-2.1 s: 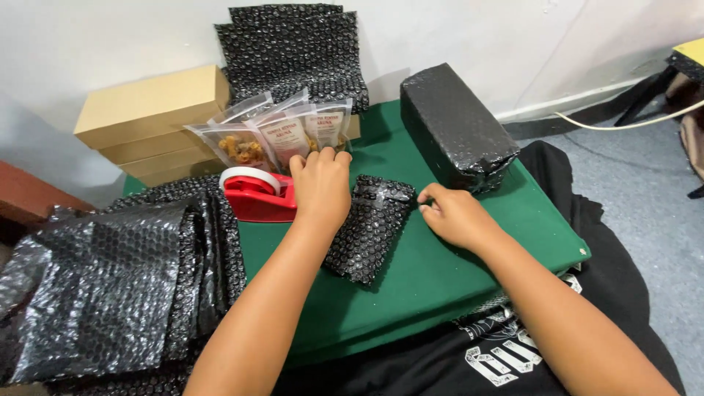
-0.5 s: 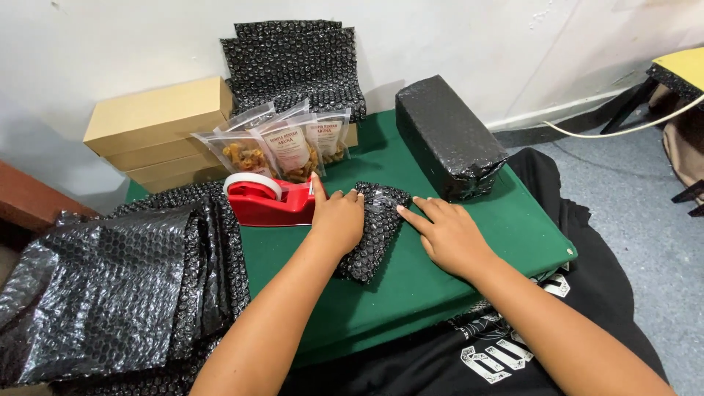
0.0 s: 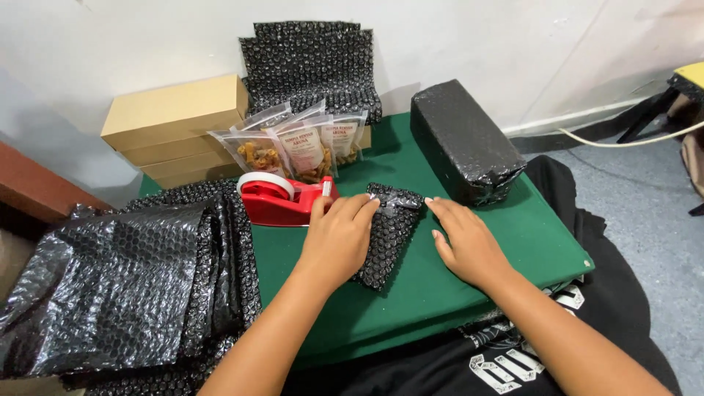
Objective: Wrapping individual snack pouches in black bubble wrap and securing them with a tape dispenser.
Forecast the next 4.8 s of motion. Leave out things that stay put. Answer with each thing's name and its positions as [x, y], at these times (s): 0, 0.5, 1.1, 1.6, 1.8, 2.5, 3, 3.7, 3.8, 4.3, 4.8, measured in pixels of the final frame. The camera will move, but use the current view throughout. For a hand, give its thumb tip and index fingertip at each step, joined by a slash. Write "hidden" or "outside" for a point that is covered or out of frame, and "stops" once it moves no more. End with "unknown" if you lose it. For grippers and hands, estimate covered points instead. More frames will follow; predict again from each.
small black bubble-wrapped pouch: [386, 234] [375, 232] [381, 203] [385, 204] [386, 194] [393, 186] [388, 206] stops
left hand: [367, 221]/[376, 203] [333, 259]/[343, 235] [369, 168]/[367, 161] [372, 165]/[367, 161] [378, 160]/[367, 150] [383, 187]/[381, 190] [384, 234]/[379, 237] [379, 232]/[375, 239] [379, 231]/[375, 240] [375, 231]/[367, 240] [372, 227]/[367, 229]
right hand: [437, 232]/[426, 204] [383, 263]/[360, 242] [400, 160]/[387, 152] [392, 161]/[388, 162] [403, 163]/[402, 156] [406, 180]/[409, 180] [415, 228]/[419, 228] [416, 223]/[419, 225] [416, 222]/[420, 225] [405, 230]/[416, 225] [407, 219]/[418, 226]

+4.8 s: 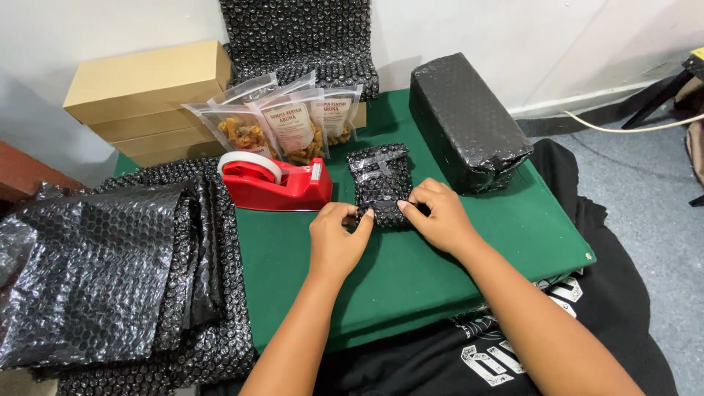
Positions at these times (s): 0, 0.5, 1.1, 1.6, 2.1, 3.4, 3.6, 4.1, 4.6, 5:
small black bubble-wrapped pouch: [382, 187] [384, 184] [380, 181] [378, 192] [371, 178] [335, 252] [277, 266] [275, 227] [332, 204] [329, 208]
red tape dispenser: [275, 185] [275, 185] [275, 185] [275, 185] [275, 185] [275, 185] [277, 182] [373, 180] [421, 163] [398, 158]
left hand: [366, 214]/[360, 215] [383, 232]/[387, 212] [380, 239]/[384, 207] [379, 239]/[382, 209] [377, 236]/[381, 207] [316, 272]/[316, 265] [260, 290]/[262, 281] [257, 250]/[235, 246] [320, 226]/[317, 228] [318, 230]/[314, 232]
right hand: [404, 205]/[415, 213] [405, 203]/[417, 213] [406, 188]/[406, 183] [337, 157]/[333, 150] [381, 197]/[384, 190] [363, 176]/[359, 161] [314, 203]/[313, 150] [399, 205]/[414, 168] [417, 195]/[449, 175] [400, 194]/[427, 168]

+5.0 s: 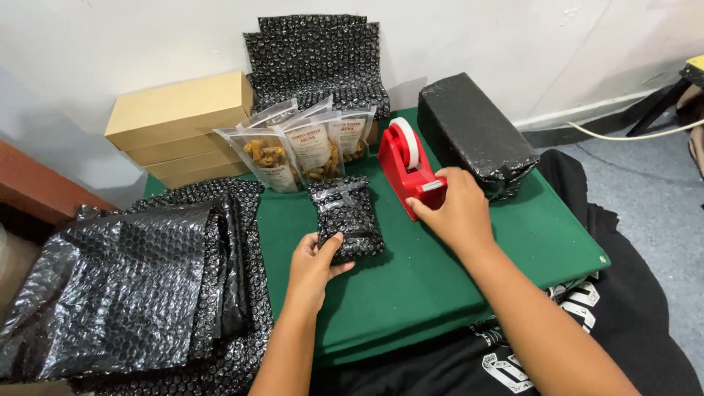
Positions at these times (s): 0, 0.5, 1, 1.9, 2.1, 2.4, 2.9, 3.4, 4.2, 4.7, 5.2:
right hand: [413, 203]/[437, 178] [426, 177]/[422, 184] [443, 202]/[438, 204] [391, 236]/[394, 248] [374, 232]/[381, 238] [352, 247]/[368, 245] [356, 246]/[371, 239] [350, 244]/[377, 240] [413, 171]/[422, 170] [426, 182]/[426, 189] [444, 198]/[436, 194]

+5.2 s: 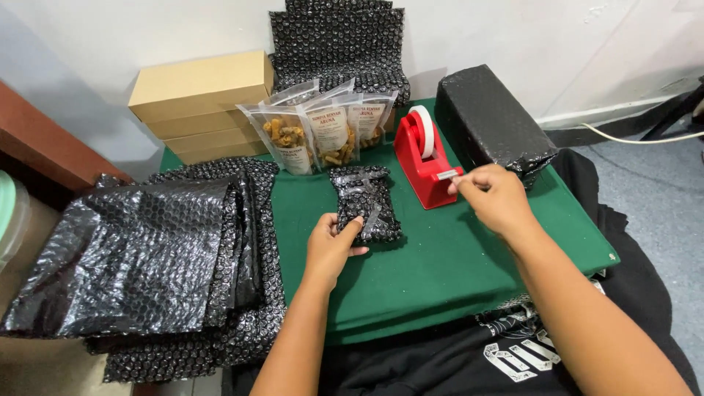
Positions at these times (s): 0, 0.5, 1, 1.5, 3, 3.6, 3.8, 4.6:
left hand: [358, 223]/[350, 226] [349, 211]/[351, 225] [334, 200]/[349, 216] [357, 219]/[349, 222] [360, 217]/[353, 222] [359, 224]/[354, 222] [355, 222]/[351, 219] [349, 222]/[343, 217]
right hand: [459, 186]/[452, 182] [446, 203]/[445, 204] [383, 211]/[390, 223] [399, 225]/[400, 224] [389, 234]/[400, 232] [390, 229]/[396, 211] [387, 198]/[388, 198] [382, 203]/[385, 191]

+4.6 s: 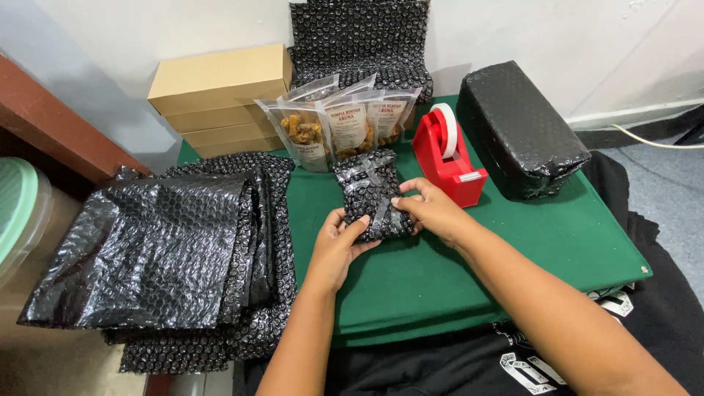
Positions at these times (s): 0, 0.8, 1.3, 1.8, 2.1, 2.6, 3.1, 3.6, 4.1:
small black bubble-wrapped pouch: [373, 197] [380, 195] [389, 211] [376, 233] [373, 232] [361, 225] [320, 213] [320, 205] [353, 191]
left hand: [365, 221]/[358, 216] [369, 217]/[363, 208] [348, 244]/[366, 219] [380, 253]/[354, 208] [380, 257]/[352, 210] [328, 243]/[310, 221] [341, 257]/[311, 227] [344, 248]/[311, 216] [374, 170]/[355, 134]
right hand: [400, 203]/[403, 191] [408, 186]/[418, 165] [424, 191]/[418, 178] [392, 241]/[381, 205] [390, 241]/[381, 207] [401, 224]/[401, 200] [371, 221]/[361, 210] [381, 213]/[374, 200] [462, 93]/[457, 95]

